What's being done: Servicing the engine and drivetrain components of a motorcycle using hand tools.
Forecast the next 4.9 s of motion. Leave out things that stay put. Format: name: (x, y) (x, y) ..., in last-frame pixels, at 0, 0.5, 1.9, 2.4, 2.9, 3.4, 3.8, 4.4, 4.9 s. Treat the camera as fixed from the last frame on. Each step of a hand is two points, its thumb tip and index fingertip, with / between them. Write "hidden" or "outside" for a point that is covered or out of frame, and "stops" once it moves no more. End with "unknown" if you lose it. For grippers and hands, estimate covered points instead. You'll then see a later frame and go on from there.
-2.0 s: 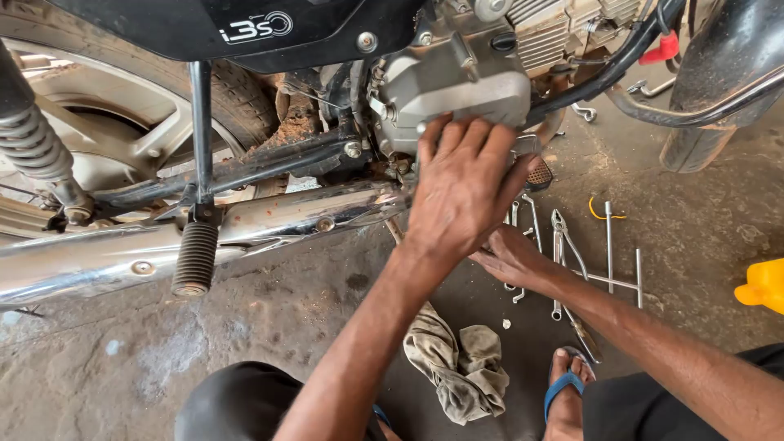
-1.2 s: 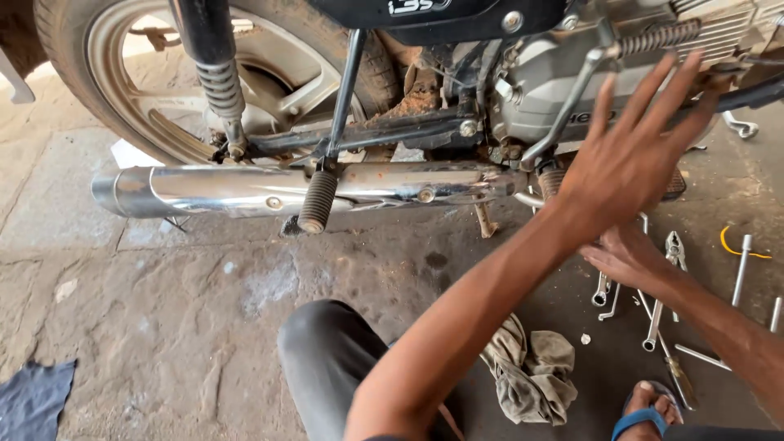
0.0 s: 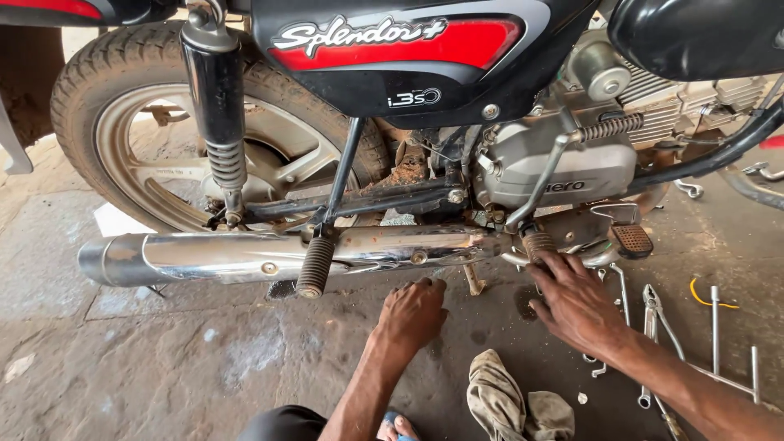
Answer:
left hand: (442, 313)/(437, 294) (444, 244)/(436, 236) (463, 169)/(448, 168) (445, 188)/(452, 156) (465, 163)/(463, 144) (465, 163)/(449, 116) (448, 136)/(417, 68) (410, 126)/(373, 68) (395, 135)/(377, 75)

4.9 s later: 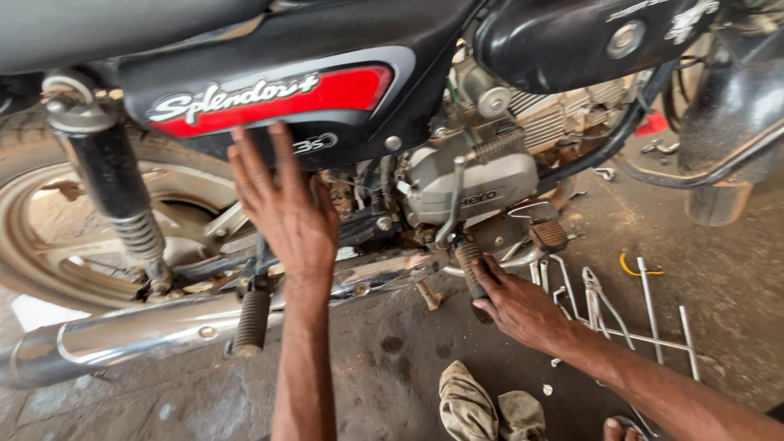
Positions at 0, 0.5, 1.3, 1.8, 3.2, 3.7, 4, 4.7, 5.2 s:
left hand: (313, 176)/(276, 126) (395, 241)/(386, 195) (465, 365)/(463, 344) (462, 368)/(458, 345) (466, 362)/(462, 342) (470, 355)/(466, 335) (472, 347)/(467, 330) (460, 341)/(460, 320) (445, 315)/(449, 319)
right hand: (477, 306)/(479, 259) (475, 307)/(480, 262) (474, 307)/(478, 262) (473, 305)/(472, 255) (472, 305)/(475, 258) (475, 305)/(475, 259) (482, 305)/(474, 260) (512, 396)/(517, 375) (511, 405)/(507, 400)

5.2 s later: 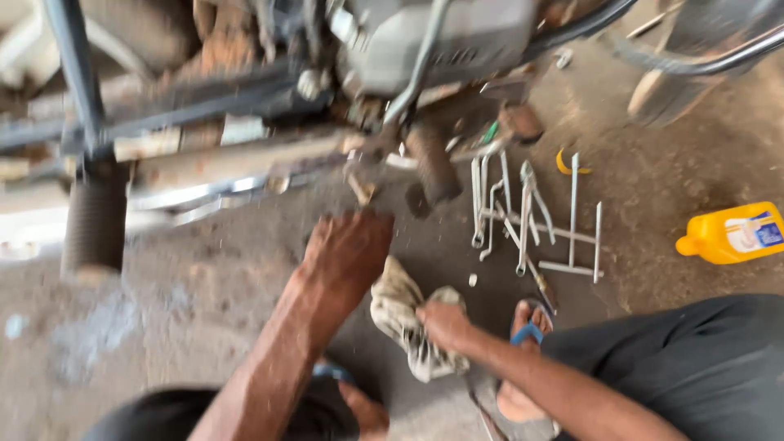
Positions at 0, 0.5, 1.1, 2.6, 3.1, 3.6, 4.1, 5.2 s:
dirty beige cloth rag: (414, 325) (410, 316) (411, 320) (411, 320) (411, 320) (411, 320) (413, 327) (417, 344)
left hand: (375, 236)/(380, 240) (360, 228)/(363, 220) (340, 234)/(341, 221) (360, 238)/(356, 235) (369, 246)/(359, 236) (374, 248)/(363, 237) (384, 246)/(372, 233) (418, 316)/(409, 303)
right hand: (431, 324)/(426, 319) (430, 305)/(430, 288) (477, 243)/(482, 244) (532, 239)/(551, 234) (517, 246)/(538, 241) (509, 250)/(527, 253) (402, 325)/(416, 300) (400, 304)/(404, 296)

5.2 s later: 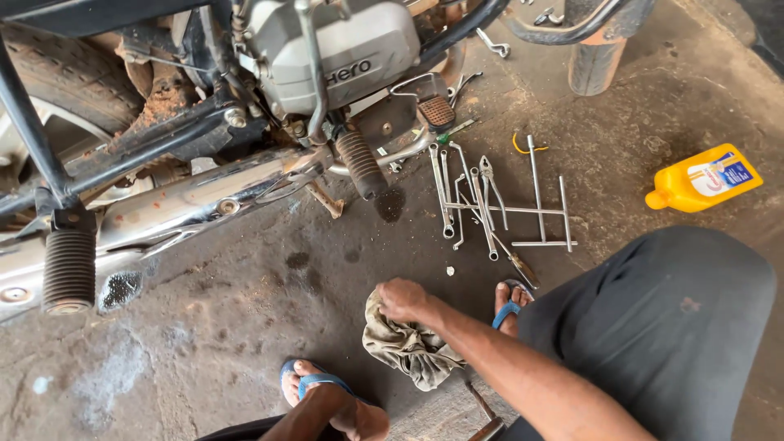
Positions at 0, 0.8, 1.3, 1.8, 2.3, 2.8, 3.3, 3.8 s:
dirty beige cloth rag: (407, 343) (414, 360) (426, 350) (426, 350) (426, 350) (416, 347) (336, 270) (361, 287)
short open-end spanner: (390, 159) (390, 159) (390, 159) (390, 159) (399, 159) (395, 189) hidden hidden
left hand: (382, 311)/(374, 301) (388, 314)/(381, 301) (386, 301)/(385, 292) (363, 308)/(358, 291) (367, 319)/(358, 316) (409, 358)/(408, 343) (338, 286)/(344, 268) (359, 286)/(364, 270)
right hand: (384, 308)/(388, 299) (423, 347)/(424, 341) (427, 306)/(431, 303) (414, 207)/(413, 189) (414, 212)/(417, 201) (392, 244)/(390, 240) (379, 256)/(376, 256) (373, 243)/(373, 241)

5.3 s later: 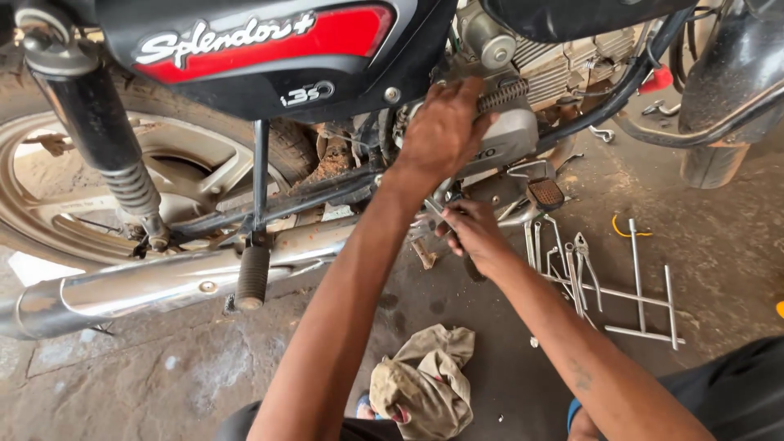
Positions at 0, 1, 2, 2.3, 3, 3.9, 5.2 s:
short open-end spanner: (436, 209) (430, 209) hidden hidden (435, 295) (555, 320) (555, 320)
left hand: (490, 109)/(474, 89) (494, 118)/(486, 92) (500, 112)/(484, 103) (506, 118)/(489, 103) (508, 125)/(492, 92) (518, 281)/(505, 243) (415, 289)/(406, 263)
right hand: (444, 212)/(441, 219) (431, 214)/(423, 221) (396, 222)/(390, 226) (393, 230)/(390, 223) (427, 307)/(447, 328) (574, 214)/(566, 205) (497, 232)/(492, 217)

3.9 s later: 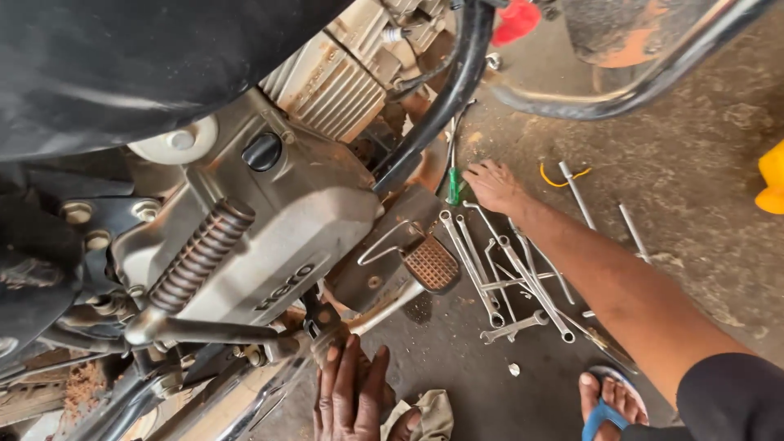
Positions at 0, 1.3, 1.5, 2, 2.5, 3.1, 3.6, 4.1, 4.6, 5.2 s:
slim silver spanner: hidden (337, 436) outside (104, 358) (95, 381) (100, 395) (90, 390) (98, 369) (91, 382) (85, 397)
left hand: (419, 409)/(381, 353) outside outside outside outside outside outside outside outside outside
right hand: (480, 184)/(466, 175) outside/(304, 422) outside (105, 355)/(96, 345) (97, 381)/(90, 375) (105, 394)/(95, 386) (97, 382)/(98, 368) (132, 366)/(120, 362) (148, 362)/(129, 356) (117, 372)/(90, 378)

